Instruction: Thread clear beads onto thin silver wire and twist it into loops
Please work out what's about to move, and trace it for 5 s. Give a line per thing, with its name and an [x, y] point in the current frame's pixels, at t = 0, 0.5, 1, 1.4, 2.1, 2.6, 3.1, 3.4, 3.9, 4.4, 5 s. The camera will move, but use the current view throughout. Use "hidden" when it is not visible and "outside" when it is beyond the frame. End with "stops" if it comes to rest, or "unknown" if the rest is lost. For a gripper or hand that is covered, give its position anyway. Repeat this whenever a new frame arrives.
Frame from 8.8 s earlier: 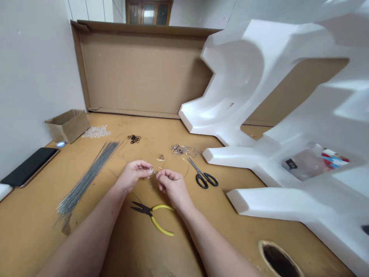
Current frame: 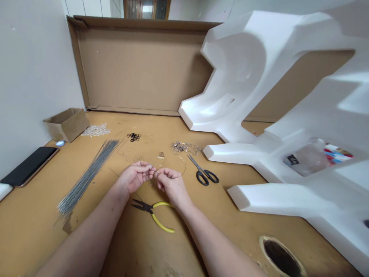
thin silver wire: [157, 172] [157, 171] [157, 171] [157, 171] [156, 172] [157, 171] [157, 172] [156, 171] [152, 174] stops

